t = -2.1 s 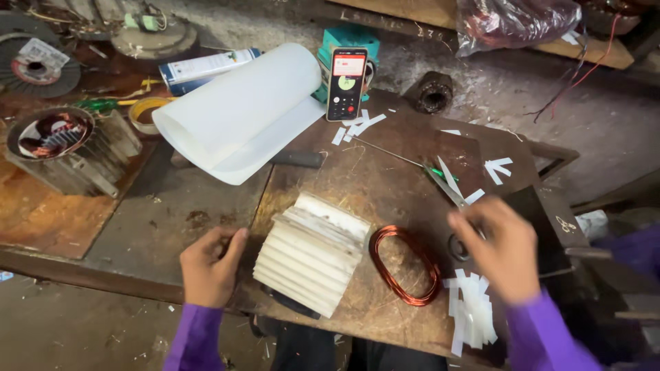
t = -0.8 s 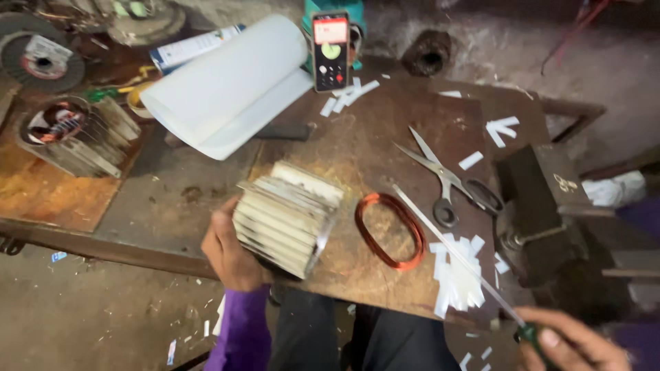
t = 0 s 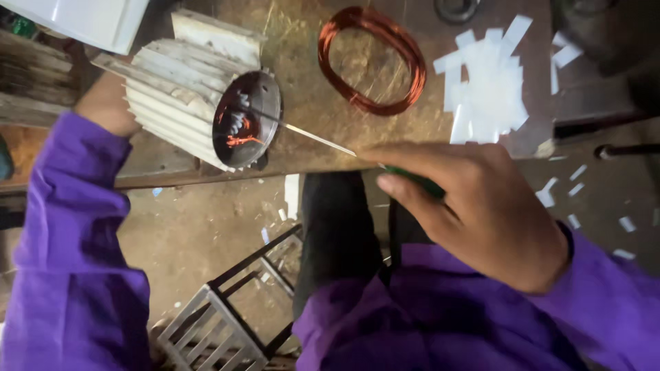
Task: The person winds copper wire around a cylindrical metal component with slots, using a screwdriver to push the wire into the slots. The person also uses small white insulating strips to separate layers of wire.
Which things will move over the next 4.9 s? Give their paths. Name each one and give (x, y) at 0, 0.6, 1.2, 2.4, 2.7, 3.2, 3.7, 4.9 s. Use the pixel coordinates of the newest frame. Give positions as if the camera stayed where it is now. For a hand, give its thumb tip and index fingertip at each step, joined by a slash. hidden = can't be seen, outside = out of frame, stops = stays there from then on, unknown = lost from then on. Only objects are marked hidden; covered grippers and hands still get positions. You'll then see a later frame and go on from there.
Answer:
green-handled screwdriver: (345, 151) (312, 130) (293, 124) (295, 150) (281, 141) (285, 161) (273, 149) (305, 143)
left hand: (177, 81)/(172, 69) (183, 85)/(175, 75) (184, 84)/(176, 72) (175, 87)/(168, 71) (173, 90)/(166, 72) (171, 91)/(165, 73) (170, 95)/(163, 74) (179, 92)/(172, 65)
right hand: (381, 180)/(372, 156) (345, 152)/(328, 135) (326, 136)/(326, 140) (349, 187)/(320, 155) (339, 175)/(301, 142) (328, 205)/(302, 160) (331, 195)/(302, 160) (340, 190)/(332, 154)

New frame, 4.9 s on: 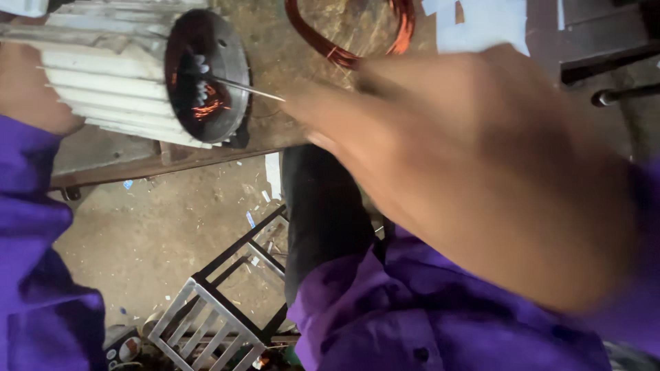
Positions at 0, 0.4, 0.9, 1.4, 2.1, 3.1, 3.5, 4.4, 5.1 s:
white finned motor stator housing: (144, 74) (140, 71) (140, 75) (139, 75) (138, 75) (167, 71) (192, 61) (145, 49) (145, 49)
green-handled screwdriver: (280, 99) (243, 75) (284, 81) (257, 78) (269, 93) outside outside stops
small white insulating strip: hidden hidden hidden hidden hidden hidden hidden (342, 185) (317, 197)
left hand: (122, 56)/(107, 22) (122, 43)/(108, 14) (123, 33)/(111, 6) unknown
right hand: (330, 150)/(316, 106) (339, 89)/(317, 81) (403, 123)/(356, 94) (337, 105)/(299, 68) (368, 128)/(313, 90) (536, 20)/outside outside (355, 192)/(348, 169) (328, 205)/(322, 194)

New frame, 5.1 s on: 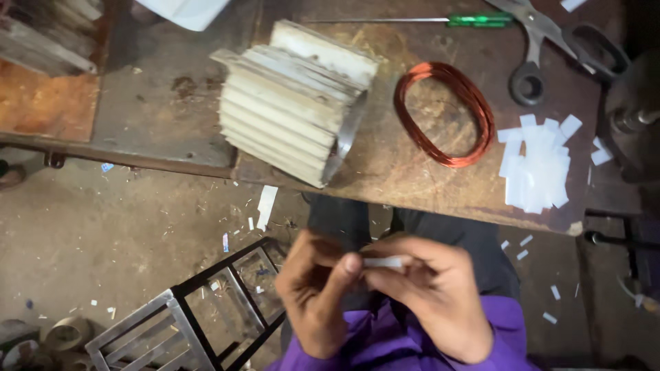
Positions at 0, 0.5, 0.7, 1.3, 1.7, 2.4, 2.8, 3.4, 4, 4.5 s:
white finned motor stator housing: (296, 106) (291, 106) (285, 107) (285, 108) (281, 108) (273, 112) (271, 112) (260, 109) (299, 109) (303, 89)
small white insulating strip: (382, 263) (347, 135) (352, 135) (346, 139) (341, 141) hidden hidden hidden hidden hidden
left hand: (357, 258)/(347, 269) (260, 156)/(228, 106) (262, 151)/(242, 116) (260, 153)/(246, 124) (259, 158)/(242, 128) (254, 168)/(234, 144) (253, 164)/(236, 140) (218, 165)/(213, 124) (176, 117)/(205, 72) (189, 35)/(241, 23)
right hand: (383, 271)/(379, 259) (342, 137)/(348, 127) (344, 134)/(348, 126) (337, 138)/(341, 131) (332, 136)/(337, 132) (325, 142)/(329, 142) (322, 153)/(329, 149) (318, 147)/(319, 147) (358, 122)/(365, 102) (379, 124)/(386, 93)

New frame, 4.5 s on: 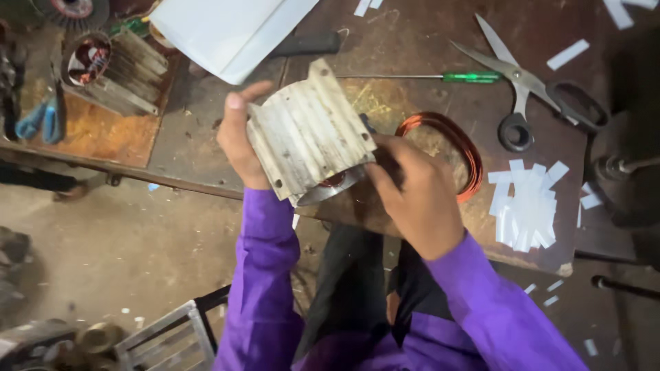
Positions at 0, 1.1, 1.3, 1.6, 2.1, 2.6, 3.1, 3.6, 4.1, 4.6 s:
white finned motor stator housing: (309, 136) (339, 116) (341, 111) (327, 114) (312, 113) (320, 112) (326, 104) (303, 121) (330, 118) (326, 113)
left hand: (225, 96)/(266, 83) (340, 179)/(328, 157) (339, 173)/(332, 151) (333, 177)/(327, 157) (330, 176)/(320, 162) (327, 171)/(319, 157) (327, 162)/(321, 148) (327, 182)/(259, 150) (322, 168)/(270, 136) (324, 168)/(272, 143)
right hand: (371, 166)/(378, 141) (362, 175)/(367, 154) (359, 170)/(364, 147) (348, 172)/(350, 148) (349, 166)/(344, 149) (351, 160)/(348, 143) (345, 155)/(351, 138) (350, 170)/(343, 148) (356, 162)/(385, 125) (349, 157)/(360, 131)

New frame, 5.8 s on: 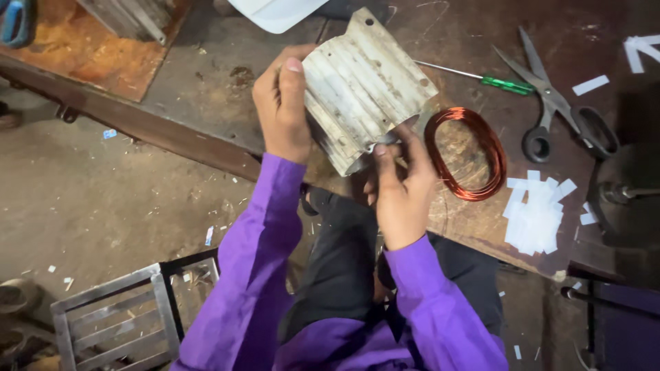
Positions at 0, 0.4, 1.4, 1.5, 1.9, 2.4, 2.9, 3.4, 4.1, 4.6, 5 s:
white finned motor stator housing: (366, 93) (362, 92) (390, 101) (384, 103) (367, 103) (354, 97) (356, 94) (358, 78) (360, 80) (362, 83) (364, 89)
left hand: (293, 62)/(316, 56) (288, 62)/(315, 58) (363, 181)/(364, 161) (359, 180)/(361, 162) (352, 172)/(349, 152) (349, 170)/(344, 151) (348, 166)/(344, 149) (349, 157)/(343, 136) (355, 162)/(344, 144) (342, 159)/(351, 138) (292, 135)/(281, 121)
right hand: (378, 148)/(390, 127) (374, 148)/(387, 122) (428, 51)/(412, 52) (424, 46)/(405, 50) (381, 186)/(395, 172) (370, 172)/(377, 156) (372, 163)/(377, 147) (386, 147)/(377, 133) (377, 154)/(385, 136) (377, 153)/(385, 134) (378, 161)/(386, 138)

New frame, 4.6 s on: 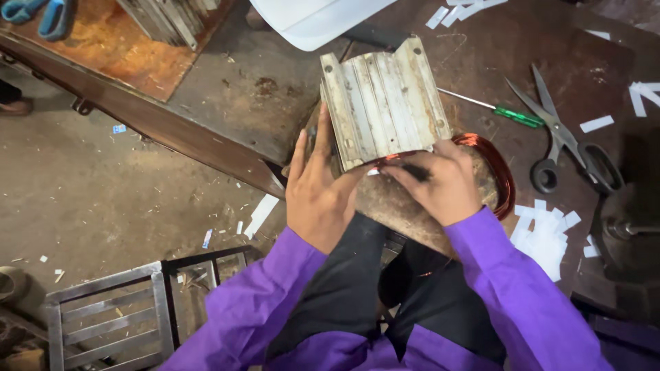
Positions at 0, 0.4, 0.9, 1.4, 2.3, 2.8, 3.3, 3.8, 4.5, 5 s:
white finned motor stator housing: (384, 105) (384, 111) (394, 111) (396, 111) (386, 105) (392, 104) (396, 104) (400, 100) stops
left hand: (359, 176)/(370, 156) (320, 150)/(308, 135) (326, 86)/(332, 97) (337, 80)/(334, 102) (321, 65)/(325, 95) (327, 63)/(329, 94) (330, 62)/(331, 95) (336, 59)/(337, 89) stops
right hand: (391, 172)/(400, 155) (392, 180)/(401, 158) (409, 168)/(419, 165) (395, 167)/(409, 170) (388, 186)/(395, 178) (392, 185)/(397, 175) (390, 184)/(404, 182) (358, 206)/(382, 210) (360, 227)/(385, 232) (354, 205)/(380, 207)

